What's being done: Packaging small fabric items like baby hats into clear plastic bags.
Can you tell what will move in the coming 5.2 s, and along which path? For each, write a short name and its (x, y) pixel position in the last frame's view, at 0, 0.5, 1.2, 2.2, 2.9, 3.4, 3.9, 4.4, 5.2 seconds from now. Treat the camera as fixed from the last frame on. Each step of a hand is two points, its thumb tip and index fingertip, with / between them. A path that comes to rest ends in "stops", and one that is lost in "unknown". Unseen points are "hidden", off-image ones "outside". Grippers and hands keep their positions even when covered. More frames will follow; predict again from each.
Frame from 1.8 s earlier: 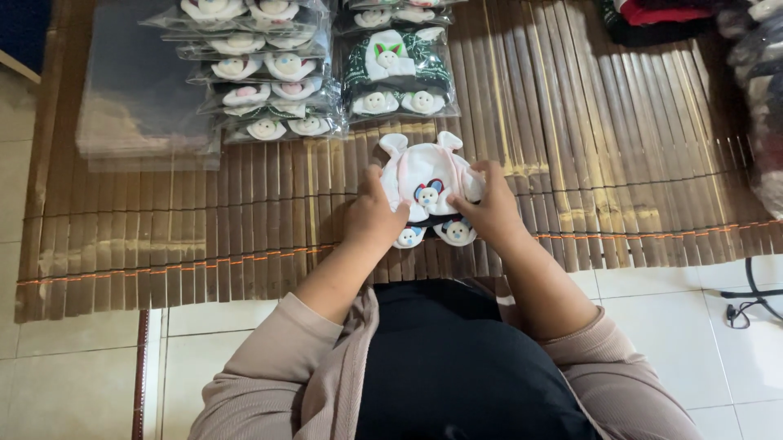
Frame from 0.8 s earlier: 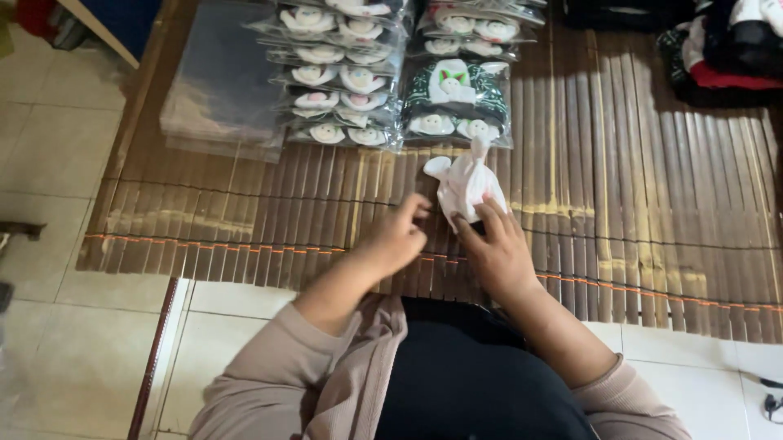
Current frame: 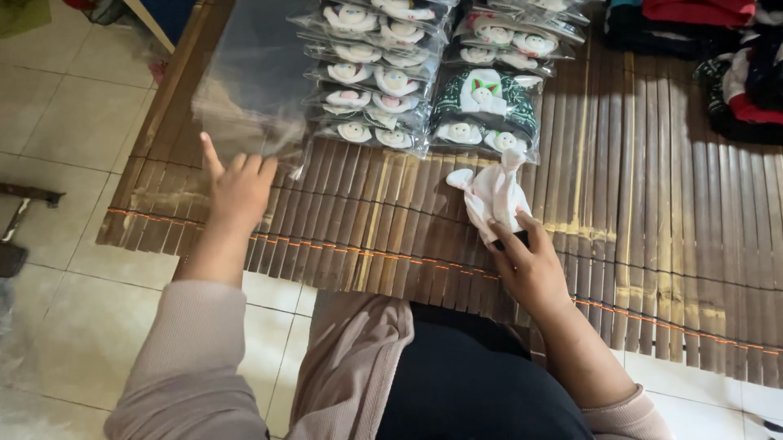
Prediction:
pink and white baby hat with booties: (497, 205) (545, 216) (623, 243) (493, 265) (546, 276) (551, 254) (538, 222) (531, 217) (523, 223)
clear plastic bag: (254, 108) (347, 201) (484, 196) (493, 175) (497, 163) (504, 164) (531, 195) (522, 193) (525, 204)
left hand: (270, 169)/(271, 162) (407, 238)/(412, 216) (490, 258)/(490, 255) (495, 216)/(490, 216) (512, 224)/(505, 219) (518, 218)/(513, 215) (555, 247)/(551, 247) (543, 232)/(543, 234) (575, 268)/(580, 263)
right hand: (494, 247)/(490, 223) (544, 238)/(559, 218) (624, 260)/(650, 246) (521, 302)/(522, 278) (565, 294)/(567, 271) (557, 273)/(571, 250) (526, 265)/(548, 246) (524, 265)/(543, 247) (490, 274)/(503, 260)

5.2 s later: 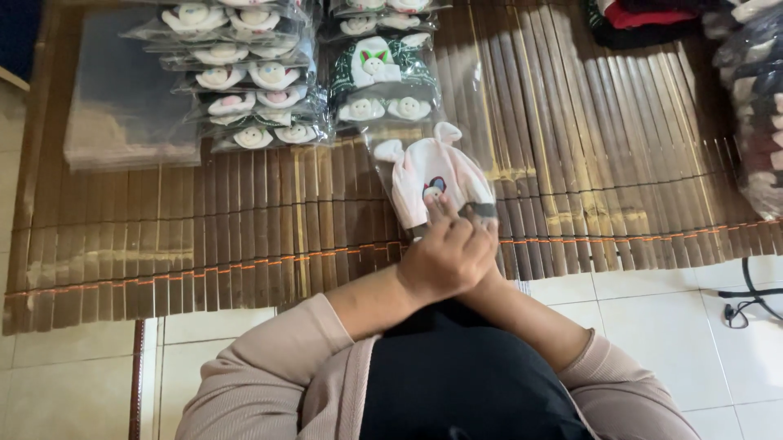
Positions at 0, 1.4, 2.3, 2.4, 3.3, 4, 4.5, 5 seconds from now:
pink and white baby hat with booties: (440, 186) (444, 173) (428, 165) (426, 165) (408, 156) (417, 155) stops
clear plastic bag: (431, 169) (441, 169) (426, 170) (426, 171) (412, 174) stops
left hand: (486, 218)/(489, 212) (430, 220)/(431, 202) (427, 226)/(428, 197) (430, 227)/(432, 195) (417, 269)/(413, 214) (379, 170)/(346, 158) (385, 166)/(356, 145) (380, 163)/(358, 155)
right hand: (426, 245)/(432, 228) (416, 240)/(415, 197) (418, 230)/(403, 192) (416, 235)/(398, 201) (427, 270)/(409, 233) (475, 152)/(482, 141) (451, 163)/(454, 150) (457, 176)/(458, 163)

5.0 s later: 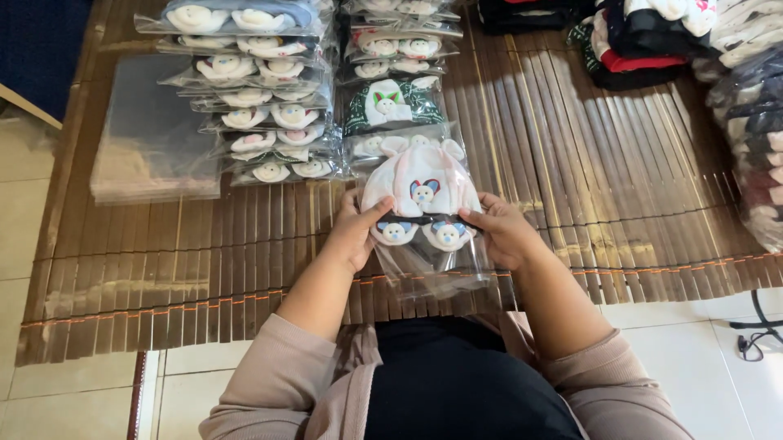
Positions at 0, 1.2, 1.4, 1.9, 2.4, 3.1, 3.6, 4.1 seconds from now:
pink and white baby hat with booties: (422, 193) (426, 199) (424, 199) (425, 196) (422, 196) (415, 208) stops
clear plastic bag: (425, 209) (427, 218) (425, 218) (428, 220) (426, 218) (412, 233) stops
left hand: (390, 198)/(369, 190) (382, 211)/(386, 205) (380, 215)/(383, 208) (387, 223)/(382, 206) (388, 229)/(375, 212) (384, 207)/(374, 175) (425, 201)/(420, 159) (424, 205)/(411, 166)
right hand: (463, 211)/(464, 199) (468, 228)/(469, 221) (473, 222)/(476, 231) (469, 233)/(470, 229) (481, 232)/(474, 217) (484, 212)/(489, 196) (420, 214)/(437, 175) (423, 217)/(431, 178)

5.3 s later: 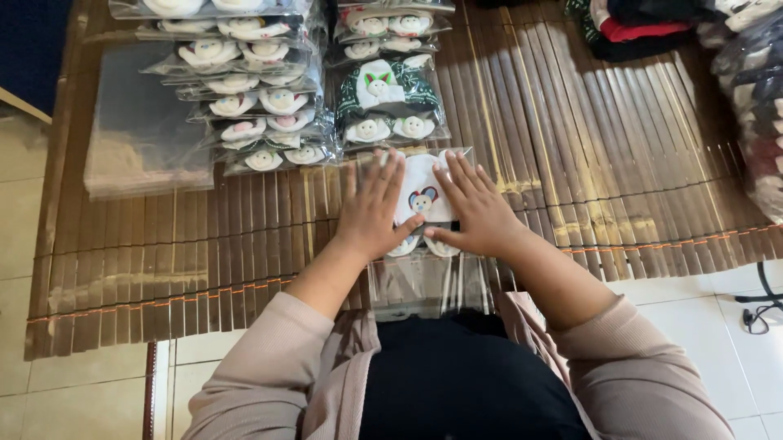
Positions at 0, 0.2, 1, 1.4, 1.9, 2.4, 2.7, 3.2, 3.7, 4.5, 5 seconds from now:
left hand: (427, 218)/(404, 162) (429, 236)/(415, 177) (375, 215)/(357, 178) (362, 227)/(349, 209) (365, 218)/(359, 219) (362, 215)/(361, 217) (361, 202)/(357, 207) (357, 205)/(355, 192) (373, 188)/(367, 169) (424, 206)/(404, 158) (422, 212)/(401, 161)
right hand: (426, 238)/(437, 168) (427, 250)/(434, 180) (471, 215)/(482, 175) (495, 217)/(495, 200) (481, 224)/(485, 206) (484, 225)/(484, 203) (487, 171)/(488, 163) (472, 155)/(474, 145) (462, 158)/(461, 136) (419, 204)/(423, 164) (432, 202)/(439, 153)

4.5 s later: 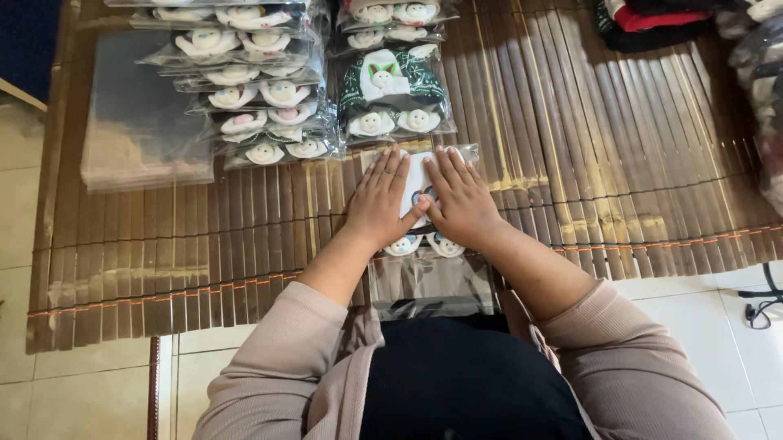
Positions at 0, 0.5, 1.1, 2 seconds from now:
left hand: (428, 203)/(407, 154) (425, 210)/(404, 157) (409, 262)/(385, 200) (357, 246)/(351, 248)
right hand: (422, 201)/(427, 160) (435, 199)/(443, 149) (454, 272)/(458, 208) (498, 244)/(496, 226)

